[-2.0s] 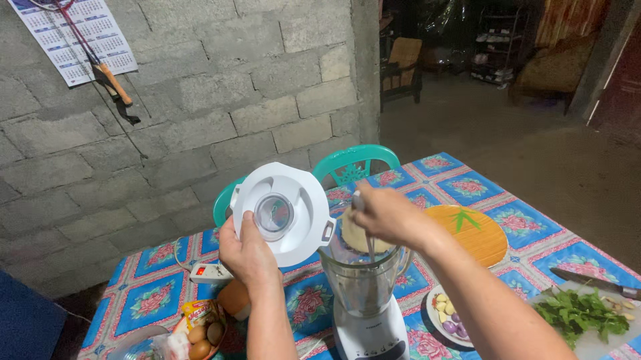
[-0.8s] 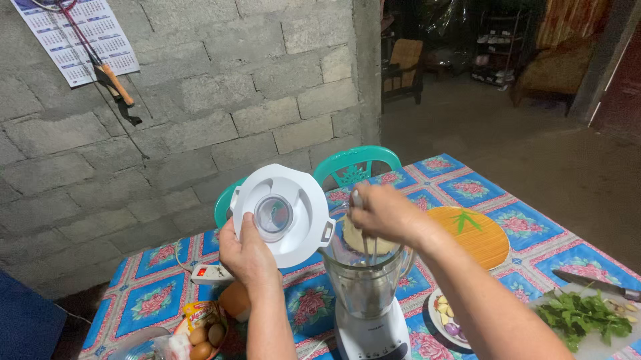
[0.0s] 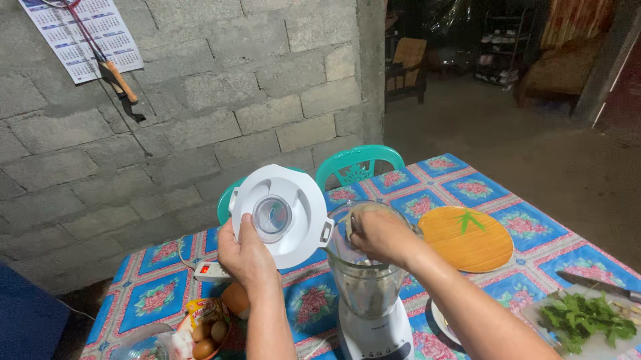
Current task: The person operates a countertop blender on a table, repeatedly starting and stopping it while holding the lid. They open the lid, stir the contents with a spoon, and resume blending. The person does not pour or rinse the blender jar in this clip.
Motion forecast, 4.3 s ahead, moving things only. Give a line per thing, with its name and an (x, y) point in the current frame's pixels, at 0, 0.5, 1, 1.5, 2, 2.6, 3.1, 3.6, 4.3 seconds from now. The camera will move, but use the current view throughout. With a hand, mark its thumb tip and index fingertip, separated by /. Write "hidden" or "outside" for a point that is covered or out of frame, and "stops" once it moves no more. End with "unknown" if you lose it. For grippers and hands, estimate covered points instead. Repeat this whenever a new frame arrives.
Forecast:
white plastic stirring spatula: (354, 238) (367, 235) (363, 251) (363, 257) (352, 252) (361, 243) (359, 250) (360, 236) (360, 244)
right hand: (352, 228)/(362, 225) (354, 215)/(363, 215) (345, 217)/(352, 220) (346, 240)/(347, 234) (337, 228)/(342, 227) (346, 212)/(354, 224) (343, 226)/(355, 235) (353, 196)/(356, 204) (349, 204)/(357, 213)

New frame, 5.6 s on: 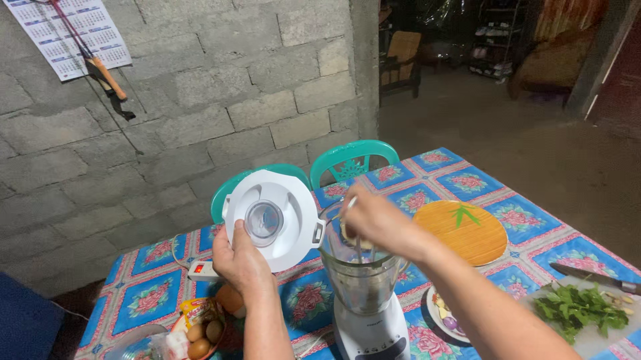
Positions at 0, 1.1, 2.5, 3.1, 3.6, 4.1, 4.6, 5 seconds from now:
white blender lid: (271, 220) (266, 220) (267, 221) (271, 221) (264, 223) (259, 226) stops
left hand: (237, 222)/(236, 215) (232, 224)/(232, 217) (234, 223)/(232, 218) (237, 223)/(238, 217) (232, 225)/(231, 219) (227, 228)/(226, 220) (223, 228)/(221, 221) (226, 226)/(225, 218)
right hand: (344, 211)/(345, 214) (334, 217)/(337, 221) (342, 207)/(346, 214) (340, 231)/(346, 231) (343, 213)/(345, 217) (331, 212)/(335, 211) (331, 219)/(338, 218) (334, 198)/(345, 197)

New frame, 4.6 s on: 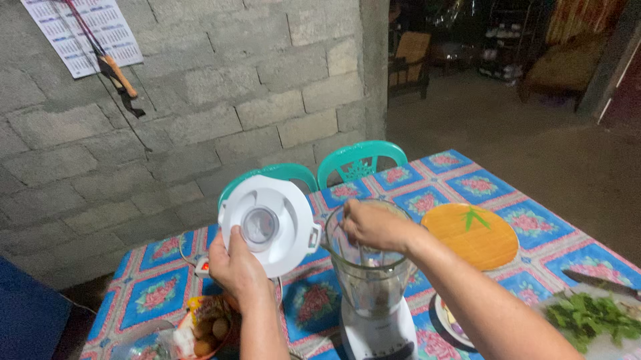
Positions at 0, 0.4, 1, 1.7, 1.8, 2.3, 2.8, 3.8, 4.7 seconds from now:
white blender lid: (267, 226) (269, 222) (274, 221) (299, 201) (317, 199) (366, 214) (377, 229) (374, 240) (374, 240)
white plastic stirring spatula: (361, 254) (368, 238) (362, 252) (383, 217) (395, 202) (485, 132) (459, 140) (222, 302) (431, 172)
left hand: (231, 227)/(229, 219) (234, 224)/(233, 217) (235, 222)/(236, 213) (259, 198)/(260, 192) (274, 190)/(274, 187) (328, 193)/(317, 192) (336, 209)/(317, 200) outside (357, 175)/(366, 152)
right hand: (341, 220)/(347, 219) (344, 199)/(356, 198) (342, 215)/(347, 211) (379, 175)/(385, 184) (402, 153)/(403, 162) (582, 97)/(563, 106) (542, 99)/(522, 109) (285, 265)/(274, 271) (479, 101)/(467, 114)

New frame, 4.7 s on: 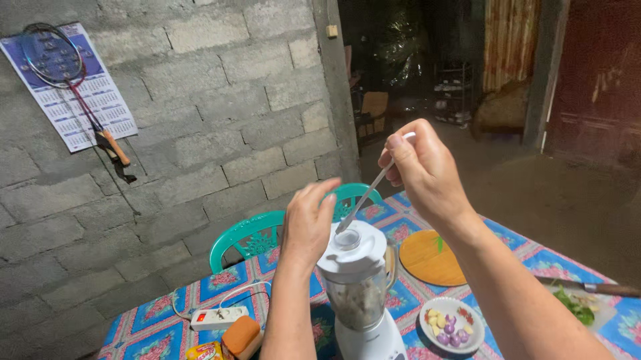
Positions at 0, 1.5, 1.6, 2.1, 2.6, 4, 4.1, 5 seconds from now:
white plastic stirring spatula: (374, 184) (339, 221) (345, 223) (345, 223) hidden hidden hidden hidden
left hand: (332, 198)/(336, 182) (323, 231)/(326, 211) (328, 228)/(328, 210) (346, 225)/(341, 214) (352, 229)/(336, 223) stops
right hand: (394, 139)/(391, 148) (338, 215)/(337, 212) (358, 205)/(354, 202) (407, 346)/(414, 329) outside/(405, 350) outside/(414, 346) stops

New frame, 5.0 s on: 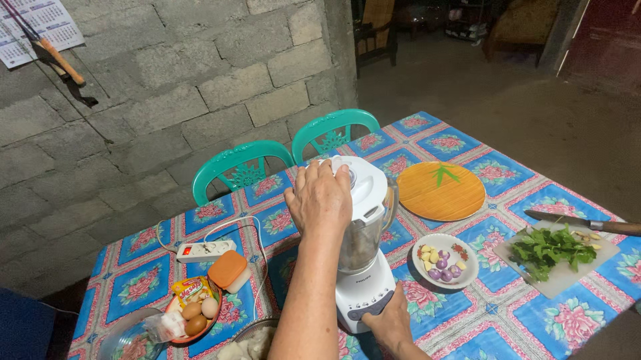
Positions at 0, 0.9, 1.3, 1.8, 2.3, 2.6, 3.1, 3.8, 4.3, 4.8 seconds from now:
white plastic stirring spatula: hidden hidden hidden hidden hidden hidden (328, 148) (337, 167) (334, 152) (336, 161)
left hand: (344, 169)/(325, 163) (344, 169)/(326, 162) (343, 168)/(325, 161) (342, 168)/(324, 161) (338, 167)/(323, 161) (340, 168)/(330, 154) (331, 147)/(326, 152) (335, 172)/(332, 170) (325, 145)/(325, 147) (335, 160)/(332, 164)

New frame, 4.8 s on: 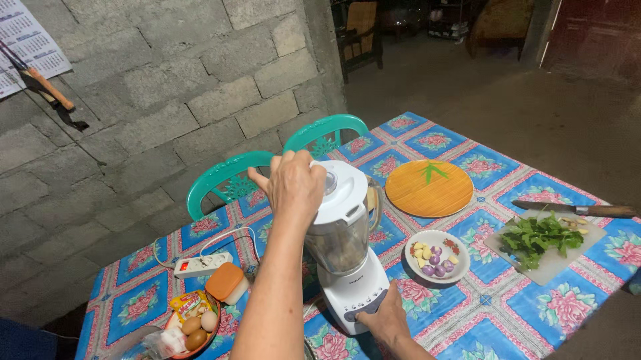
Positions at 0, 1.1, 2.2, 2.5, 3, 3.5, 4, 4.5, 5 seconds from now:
white plastic stirring spatula: (314, 165) (305, 149) hidden hidden hidden hidden hidden hidden hidden
left hand: (313, 165)/(311, 168) (303, 145)/(299, 149) (319, 173)/(314, 175) stops

